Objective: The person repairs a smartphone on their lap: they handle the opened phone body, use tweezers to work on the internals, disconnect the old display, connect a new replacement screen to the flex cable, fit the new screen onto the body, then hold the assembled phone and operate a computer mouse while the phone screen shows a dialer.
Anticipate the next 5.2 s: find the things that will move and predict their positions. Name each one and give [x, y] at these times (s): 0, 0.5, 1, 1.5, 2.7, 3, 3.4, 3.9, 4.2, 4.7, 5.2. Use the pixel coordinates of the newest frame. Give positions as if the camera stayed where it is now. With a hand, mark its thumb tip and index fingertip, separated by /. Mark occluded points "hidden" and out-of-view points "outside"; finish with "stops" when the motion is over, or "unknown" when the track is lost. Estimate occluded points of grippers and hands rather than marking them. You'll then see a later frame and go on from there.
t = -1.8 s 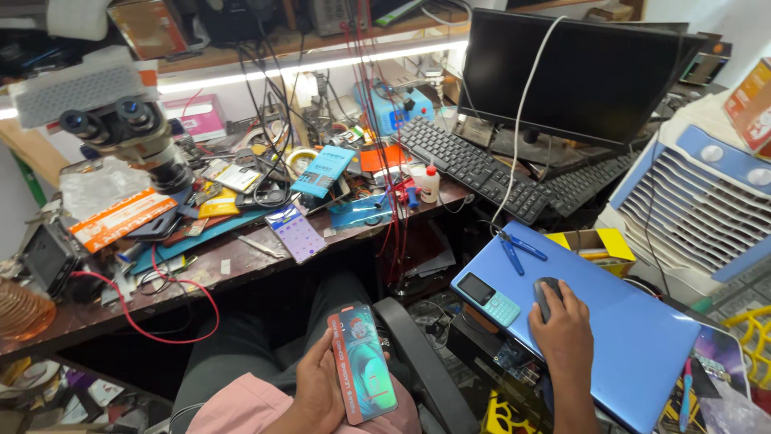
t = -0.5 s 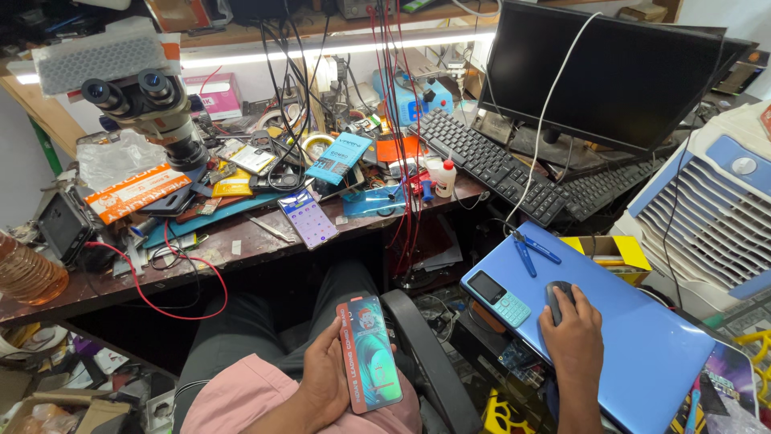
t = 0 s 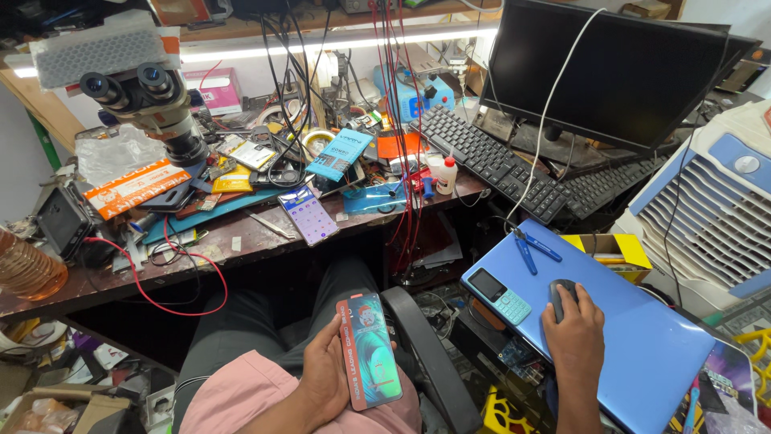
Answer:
black wireless mouse: [564, 301] [565, 302] [565, 301] [566, 301] [575, 302] [576, 302] [576, 302] [576, 305] stops
right hand: [550, 307]/[560, 288] [551, 308]/[562, 290] [552, 307]/[564, 282] [550, 307]/[565, 282] [557, 307]/[575, 290] [556, 307]/[575, 289] [556, 308]/[579, 285] [559, 310]/[572, 292] stops

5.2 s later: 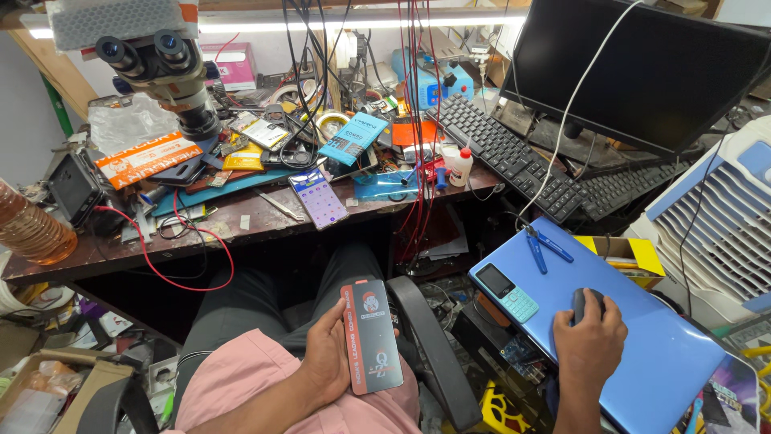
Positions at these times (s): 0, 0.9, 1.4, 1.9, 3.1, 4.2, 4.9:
right hand: [571, 313]/[587, 294] [577, 306]/[599, 294] [571, 310]/[587, 294] [571, 310]/[588, 295] [573, 314]/[587, 298] [570, 313]/[602, 286] [571, 312]/[595, 289]

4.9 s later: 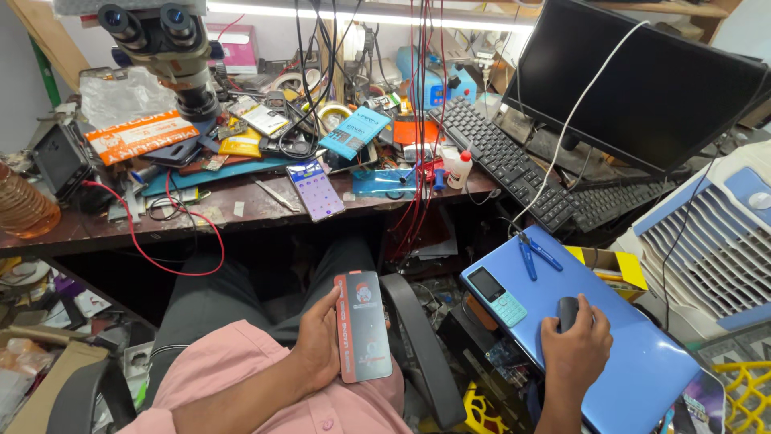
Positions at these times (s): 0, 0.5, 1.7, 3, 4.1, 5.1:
smartphone with red-striped screen film: [363, 327] [362, 332] [359, 330] [356, 329] [354, 329] [344, 325]
black wireless mouse: [572, 318] [573, 317] [573, 317] [587, 327] [584, 320] [578, 318]
left hand: [338, 286]/[376, 298] [336, 291]/[373, 301] [342, 301]/[368, 293] [334, 300]/[363, 295] [333, 298]/[363, 296] [328, 294]/[353, 281]

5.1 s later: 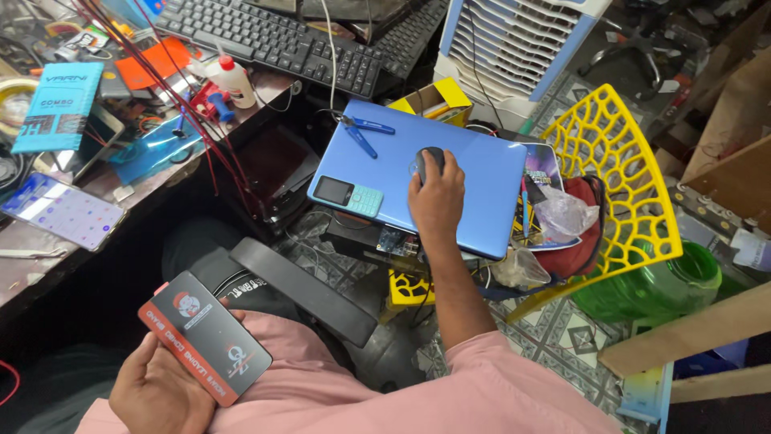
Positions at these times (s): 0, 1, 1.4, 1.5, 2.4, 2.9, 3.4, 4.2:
smartphone with red-striped screen film: [205, 339] [215, 338] [217, 337] [218, 337] [210, 323] [220, 343] [212, 350] [217, 337]
left hand: [153, 329]/[186, 288] [163, 329]/[193, 297] [167, 326]/[198, 299] [166, 324]/[197, 300] [164, 318]/[184, 292] [170, 335]/[191, 304] [177, 340]/[196, 306] [182, 330]/[188, 294]
right hand: [414, 177]/[426, 152] [414, 171]/[423, 146] [412, 170]/[422, 145] [412, 170]/[421, 145] [263, 340]/[248, 303] [258, 309]/[251, 315] [255, 340]/[243, 327] [263, 325]/[249, 311]

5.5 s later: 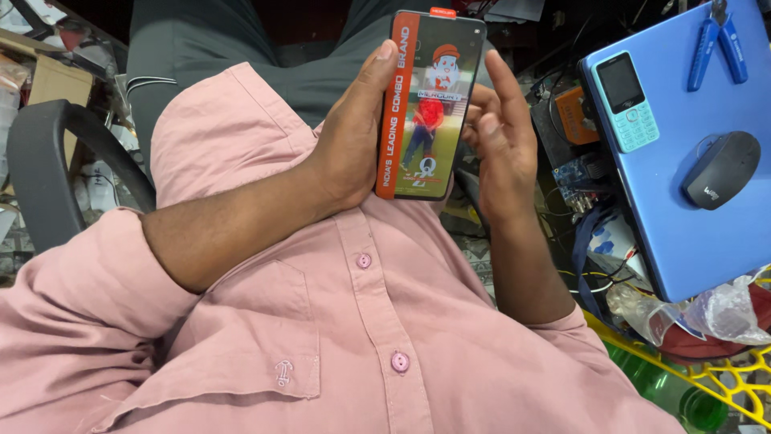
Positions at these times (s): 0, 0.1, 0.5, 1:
left hand: [382, 44]/[455, 63] [381, 40]/[460, 63] [375, 46]/[447, 64] [380, 48]/[436, 51]
right hand: [480, 118]/[501, 57] [467, 134]/[498, 66] [441, 165]/[461, 73] [438, 168]/[460, 67]

